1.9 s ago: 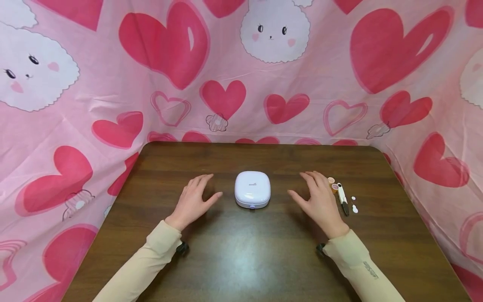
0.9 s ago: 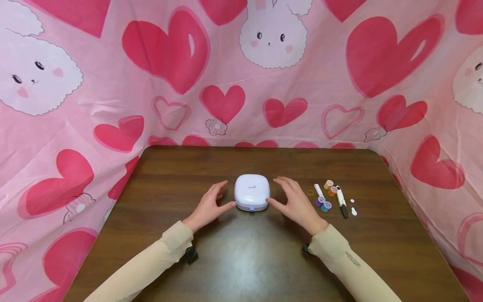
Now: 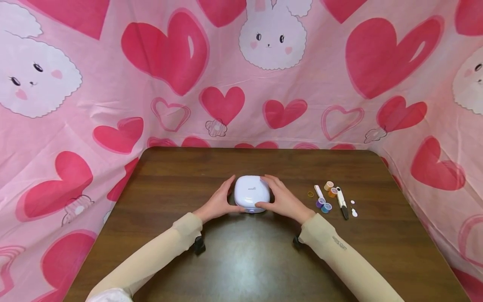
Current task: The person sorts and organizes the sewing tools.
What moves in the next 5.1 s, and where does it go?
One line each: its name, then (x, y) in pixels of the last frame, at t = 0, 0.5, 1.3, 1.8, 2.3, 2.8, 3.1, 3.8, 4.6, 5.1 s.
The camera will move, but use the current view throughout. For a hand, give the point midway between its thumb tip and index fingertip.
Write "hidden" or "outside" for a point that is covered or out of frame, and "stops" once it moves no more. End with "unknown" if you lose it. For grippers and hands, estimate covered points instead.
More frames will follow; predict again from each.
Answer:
right hand: (258, 193) (256, 193) (255, 193) (255, 193) (255, 193) (256, 192) (257, 191) (259, 192) (265, 177) (266, 164)

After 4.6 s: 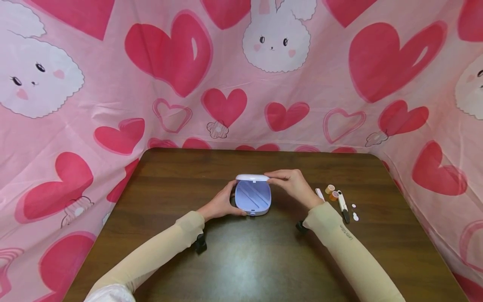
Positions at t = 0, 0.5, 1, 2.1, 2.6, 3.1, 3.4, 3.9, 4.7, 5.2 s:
right hand: (267, 180) (268, 166) (269, 160) (270, 159) (271, 159) (271, 163) (272, 170) (268, 184) (258, 201) (257, 202)

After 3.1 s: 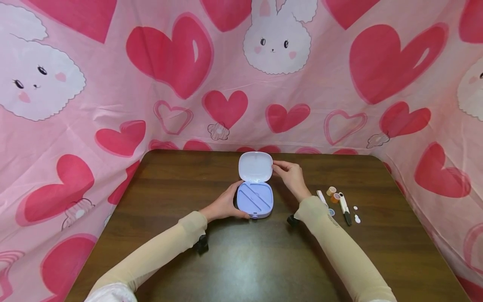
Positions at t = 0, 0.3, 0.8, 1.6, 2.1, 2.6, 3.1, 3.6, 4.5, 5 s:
purple plastic insert tray: (255, 198) (255, 198) (255, 198) (255, 198) (255, 199) (255, 198) (255, 198) (255, 197) (277, 189) (290, 179)
right hand: (272, 164) (273, 171) (269, 185) (259, 203) (258, 204) (258, 203) (259, 203) (260, 202) (283, 194) (295, 185)

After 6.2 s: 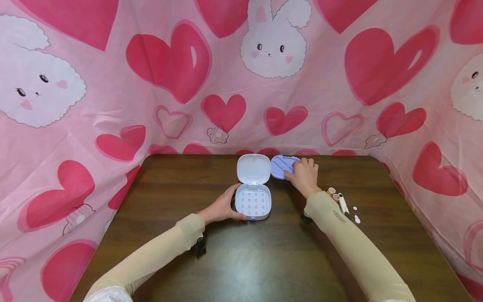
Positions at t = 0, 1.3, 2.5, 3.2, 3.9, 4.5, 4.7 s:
right hand: (290, 171) (288, 178) (287, 171) (289, 176) (299, 187) (311, 200) (317, 203)

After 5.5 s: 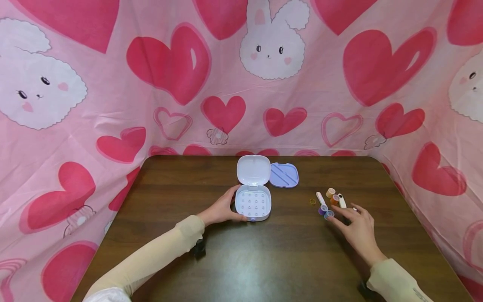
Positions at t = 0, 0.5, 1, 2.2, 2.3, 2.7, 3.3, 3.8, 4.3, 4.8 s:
blue thread spool: (328, 215) (328, 215) (329, 215) (330, 214) (330, 214) (332, 213) (322, 207) (307, 203) (293, 199) (279, 195)
right hand: (332, 215) (333, 218) (331, 217) (334, 217) (334, 217) (337, 216) (327, 210) (311, 205) (296, 200) (282, 196)

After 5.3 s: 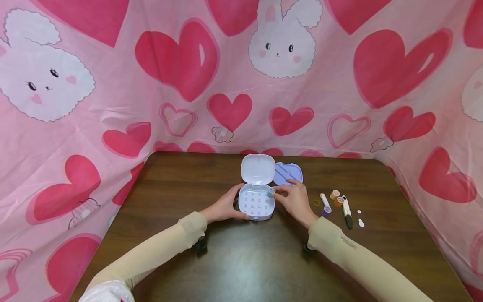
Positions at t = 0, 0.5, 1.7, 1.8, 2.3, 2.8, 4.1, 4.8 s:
blue thread spool: (271, 192) (261, 191) (249, 191) stops
right hand: (273, 194) (262, 192) (249, 191) (248, 191) (248, 191) (247, 191) (247, 192) (253, 192)

